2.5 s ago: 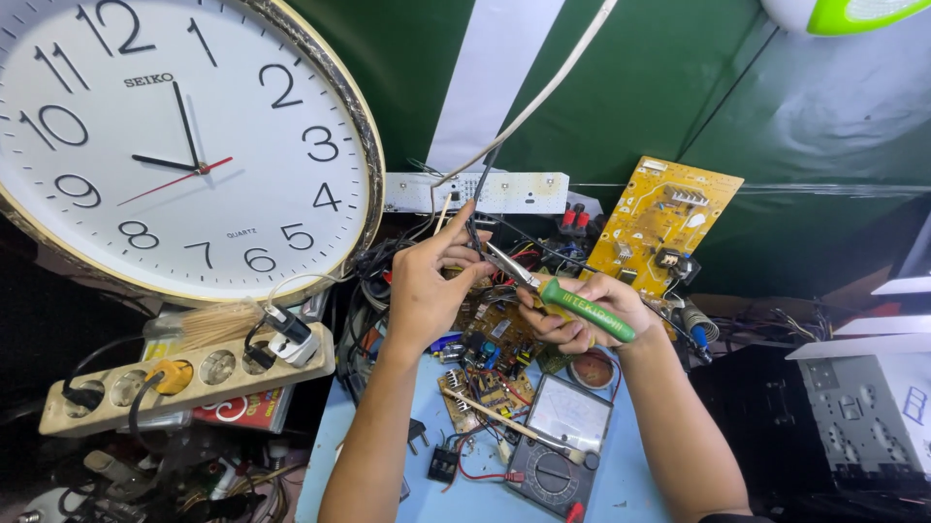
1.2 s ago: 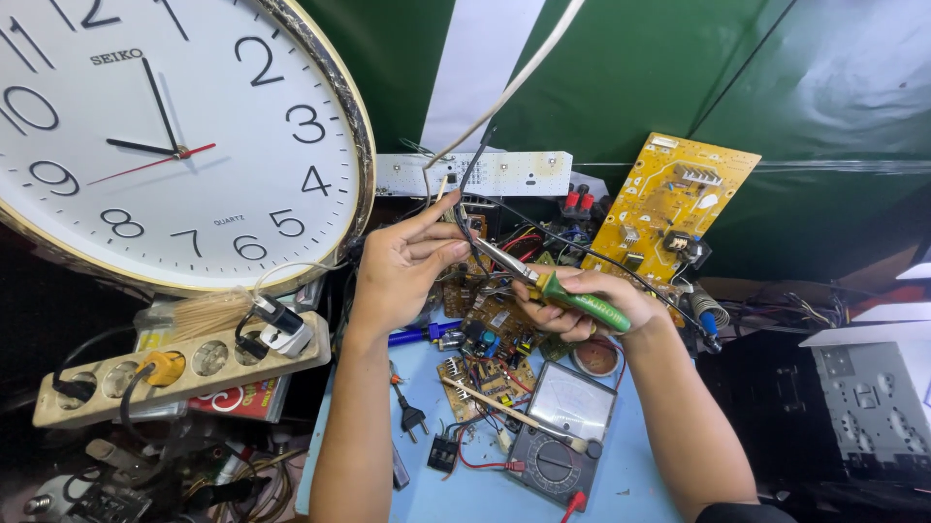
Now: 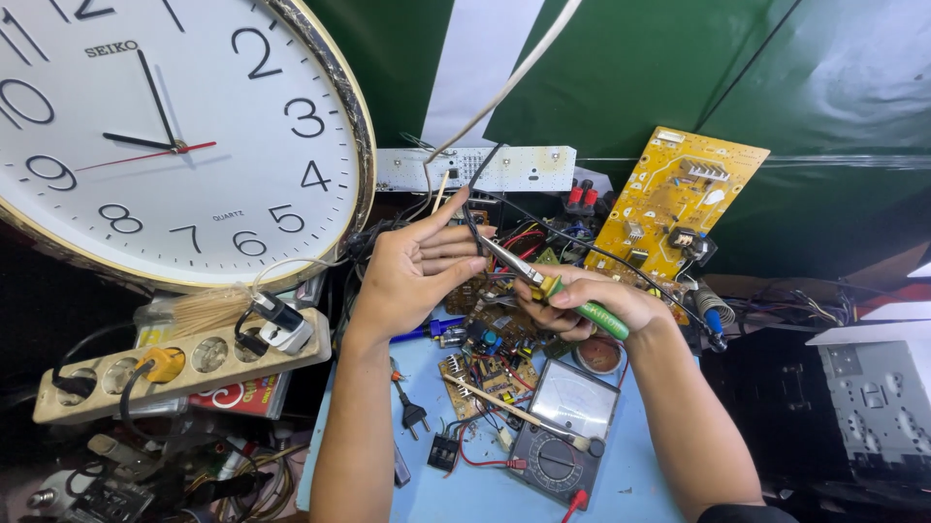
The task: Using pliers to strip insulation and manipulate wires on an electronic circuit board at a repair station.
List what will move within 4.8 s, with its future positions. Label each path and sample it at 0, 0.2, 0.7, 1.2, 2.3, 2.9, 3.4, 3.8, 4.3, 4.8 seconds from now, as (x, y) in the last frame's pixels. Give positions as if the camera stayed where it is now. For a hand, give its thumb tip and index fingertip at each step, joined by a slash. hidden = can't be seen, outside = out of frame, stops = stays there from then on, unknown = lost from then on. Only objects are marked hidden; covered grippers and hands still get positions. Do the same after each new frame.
green and yellow needle-nose pliers: (547, 286) (547, 288) (544, 291) (535, 285) (514, 296) (522, 285) (536, 276) (541, 271) (546, 269) (547, 260)
short black wire: (470, 196) (470, 197) (478, 195) (441, 195) (470, 178) (451, 176) (462, 176) (444, 174) (437, 185) (428, 189)
left hand: (477, 266)/(466, 193) (479, 261)/(468, 192) (478, 265)/(476, 196) (471, 255)/(439, 178) (461, 241)/(450, 169) (459, 239)/(449, 171) (460, 231)/(469, 177) (470, 240)/(468, 204) (479, 249)/(475, 235) (484, 240)/(477, 229)
right hand: (552, 304)/(513, 301) (553, 308)/(514, 303) (551, 308)/(503, 289) (538, 303)/(497, 289) (514, 309)/(479, 298) (486, 302)/(514, 334) (495, 296)/(545, 305) (499, 295)/(548, 293) (514, 281)/(559, 286) (519, 269)/(553, 267)

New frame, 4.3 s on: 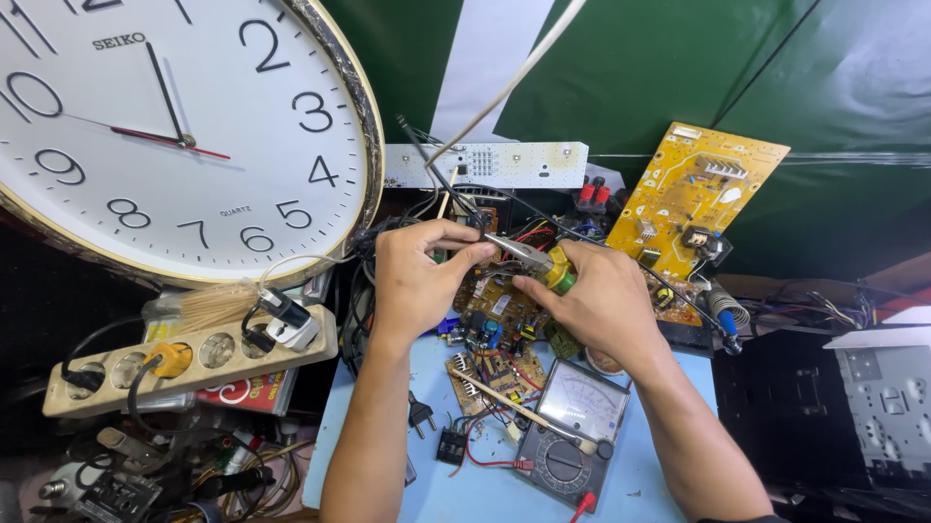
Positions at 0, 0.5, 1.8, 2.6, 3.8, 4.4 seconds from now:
green and yellow needle-nose pliers: (556, 269) (557, 260) (565, 255) (592, 267) (599, 241) (604, 242)
short black wire: (445, 183) (436, 187) (468, 171) (510, 178) (587, 204) (569, 201)
left hand: (488, 248)/(484, 233) (492, 239)/(486, 228) (498, 224)/(489, 201) (488, 220)/(486, 199) (532, 254)/(547, 250) (540, 261)/(552, 254)
right hand: (523, 281)/(569, 287) (528, 269)/(563, 267) (545, 275)/(580, 257) (551, 294)/(602, 264) (553, 245)/(567, 228) (556, 248)/(565, 227)

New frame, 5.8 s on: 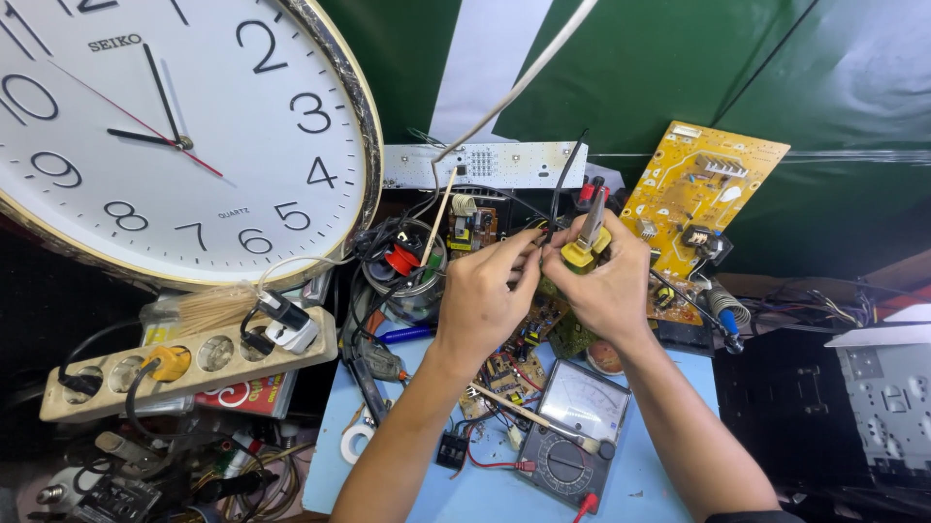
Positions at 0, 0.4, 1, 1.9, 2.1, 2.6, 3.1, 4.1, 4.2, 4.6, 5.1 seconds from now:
green and yellow needle-nose pliers: (582, 251) (586, 249) (589, 247) (590, 247) (593, 244) (593, 245) (596, 243) (600, 243) (599, 241) (592, 248) (585, 250)
short black wire: (556, 199) (551, 197) (561, 218) (567, 210) (563, 209) (560, 214) (562, 214) (560, 206) (558, 212) (554, 197) (533, 198)

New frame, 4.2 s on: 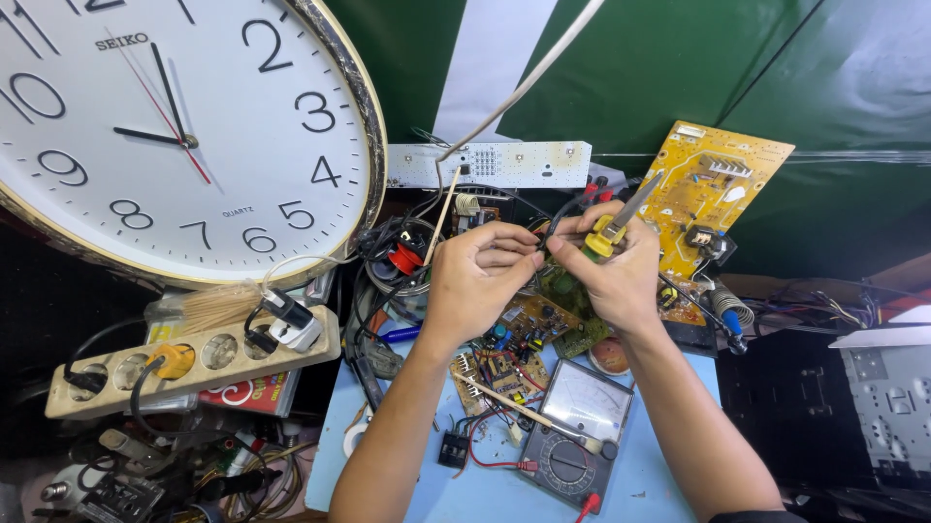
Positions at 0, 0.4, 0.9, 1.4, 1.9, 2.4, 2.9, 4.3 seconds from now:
green and yellow needle-nose pliers: (601, 241) (594, 248) (587, 250) (581, 252) (574, 257) stops
short black wire: (560, 212) (556, 197) (535, 198) (539, 195) (513, 198) (510, 201) (514, 199) (523, 191)
left hand: (538, 259)/(537, 244) (545, 247)/(538, 247) (539, 242)/(542, 231) (539, 245)/(542, 234) (530, 238)/(530, 237) (526, 231)/(520, 224) (520, 234)/(518, 226) (526, 238)/(522, 223)
right hand: (551, 239)/(578, 231) (547, 247)/(576, 240) (541, 255)/(560, 238) (533, 262)/(552, 231) (525, 269)/(546, 233) (525, 273)/(544, 242) (523, 275)/(542, 244) (526, 267)/(550, 244)

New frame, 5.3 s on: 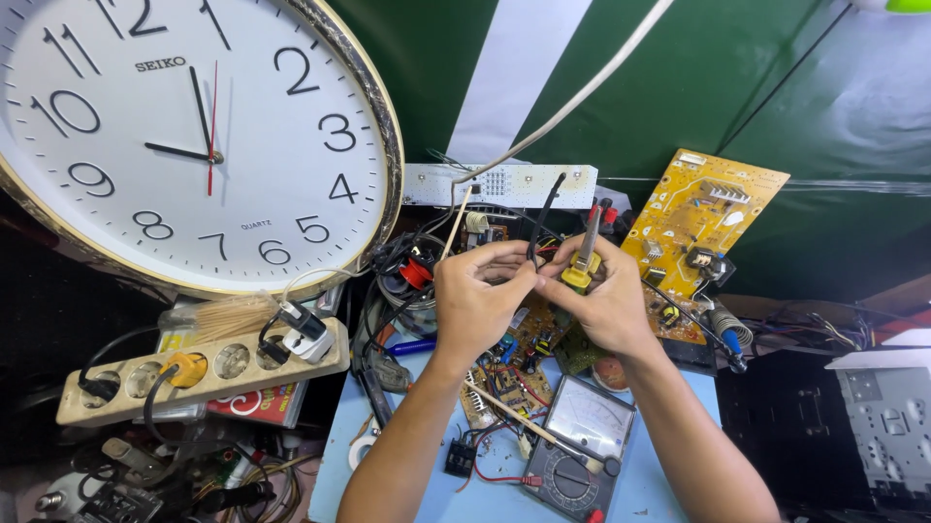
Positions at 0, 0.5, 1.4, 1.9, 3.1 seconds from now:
green and yellow needle-nose pliers: (579, 273) (576, 276) (575, 281) (605, 265) (606, 260)
short black wire: (541, 218) (543, 217) (524, 215) (578, 211) (602, 209)
left hand: (533, 265)/(533, 245) (532, 265)/(531, 245) (529, 250)/(522, 240) (557, 297)/(554, 264) (550, 279)/(554, 253)
right hand: (532, 285)/(553, 261) (531, 287)/(549, 262) (530, 293)/(547, 267) (554, 271)/(584, 252) (555, 267)/(589, 255)

